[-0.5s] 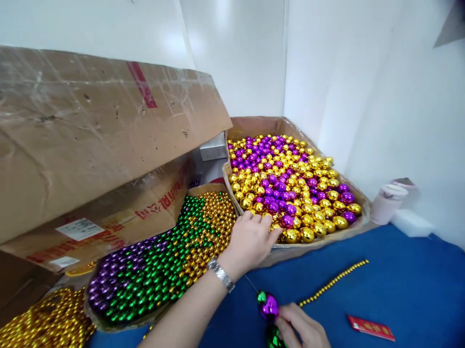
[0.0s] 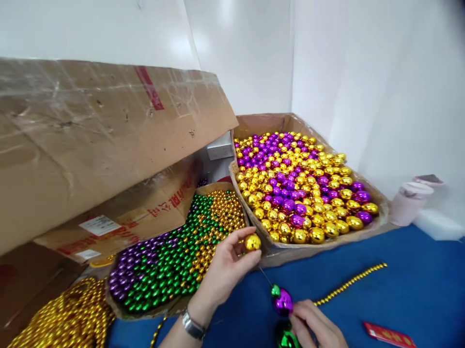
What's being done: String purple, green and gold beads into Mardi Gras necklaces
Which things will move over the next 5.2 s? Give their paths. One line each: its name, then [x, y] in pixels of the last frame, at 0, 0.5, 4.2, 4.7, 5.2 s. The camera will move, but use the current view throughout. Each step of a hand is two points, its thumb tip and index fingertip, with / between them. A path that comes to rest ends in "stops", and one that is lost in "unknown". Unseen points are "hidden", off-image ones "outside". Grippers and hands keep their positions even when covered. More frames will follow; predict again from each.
partly strung bead necklace: hidden [284, 343] hidden hidden outside
small green bead: hidden [256, 299] hidden hidden [245, 337]
large gold bead: [253, 243] [219, 272] hidden hidden [233, 328]
small purple bead: hidden hidden [196, 280] [206, 289] [220, 320]
large purple bead: hidden [268, 308] hidden hidden [257, 343]
left hand: [261, 252]/[258, 232] [211, 265]/[226, 263] [195, 279]/[201, 273] [202, 286]/[211, 280] [216, 311]/[216, 315]

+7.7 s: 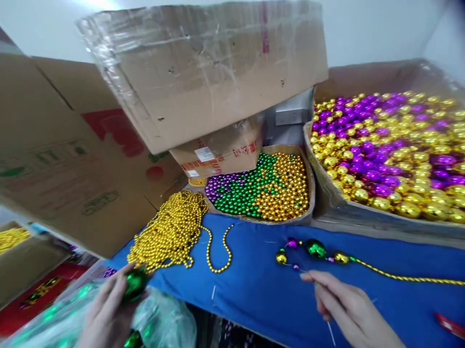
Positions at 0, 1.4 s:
long beading needle: [331, 332] [289, 285]
extra-large green bead: [134, 283] [263, 272]
left hand: [134, 274]/[143, 264] [270, 284]/[263, 254]
right hand: [318, 289]/[301, 281] [309, 300]/[297, 296]

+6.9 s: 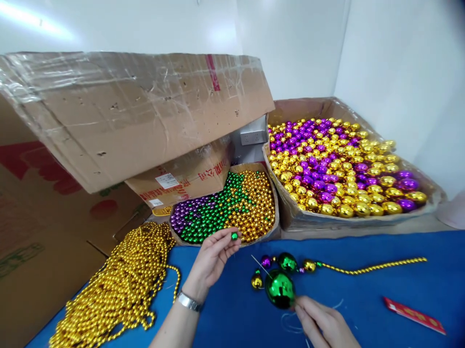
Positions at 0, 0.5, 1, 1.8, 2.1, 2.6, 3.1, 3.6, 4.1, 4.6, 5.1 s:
long beading needle: hidden hidden [266, 263] [269, 261] [273, 261] [294, 238] [370, 173] [312, 225] [281, 253] [268, 259] [270, 267]
extra-large green bead: hidden hidden [284, 286] [286, 285] [289, 285] [312, 264] [385, 224] [334, 258] [301, 274] [289, 279] [288, 285]
small green bead: [234, 236] [232, 231] [230, 226] hidden hidden hidden hidden hidden hidden hidden hidden
small gold bead: hidden hidden hidden hidden hidden hidden hidden hidden [244, 215] [258, 245] [263, 255]
left hand: [232, 236]/[236, 230] [230, 225]/[230, 218] [232, 224]/[233, 222] [229, 227]/[231, 227] [231, 228]/[232, 228] [234, 228]/[233, 228] [235, 229]/[235, 229] [227, 216]/[228, 216] [246, 219]/[245, 221] [253, 241]/[258, 240] [259, 252]/[259, 245]

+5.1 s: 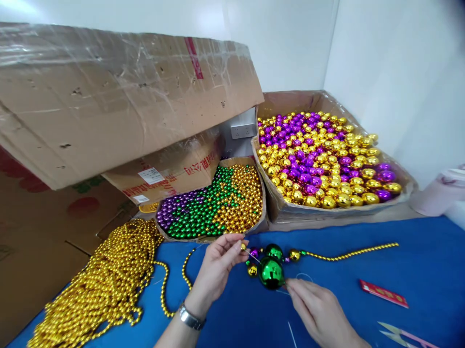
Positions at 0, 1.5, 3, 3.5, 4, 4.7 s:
long beading needle: [255, 258] outside hidden [432, 241] [365, 245] [303, 271]
extra-large green bead: [271, 275] [295, 292] hidden hidden hidden [226, 263]
small gold bead: [243, 247] [307, 295] hidden hidden [255, 272] hidden
left hand: [242, 245]/[244, 238] [301, 303]/[304, 280] [251, 283]/[261, 277] [252, 279]/[256, 267] [329, 186]/[319, 185] [267, 241]/[269, 233]
right hand: [292, 292]/[287, 300] [425, 255]/[404, 250] unknown

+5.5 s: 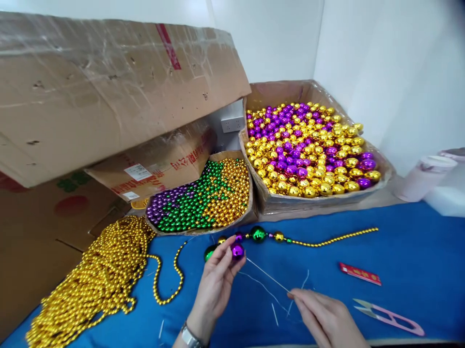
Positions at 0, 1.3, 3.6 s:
long beading needle: [267, 276] [271, 289] [253, 265]
large purple bead: [237, 251] [246, 274] [272, 280]
left hand: [230, 250]/[234, 239] [254, 283]/[242, 256] [218, 214]/[218, 213]
right hand: [301, 307]/[288, 301] [295, 310]/[284, 307] [289, 300]/[281, 299]

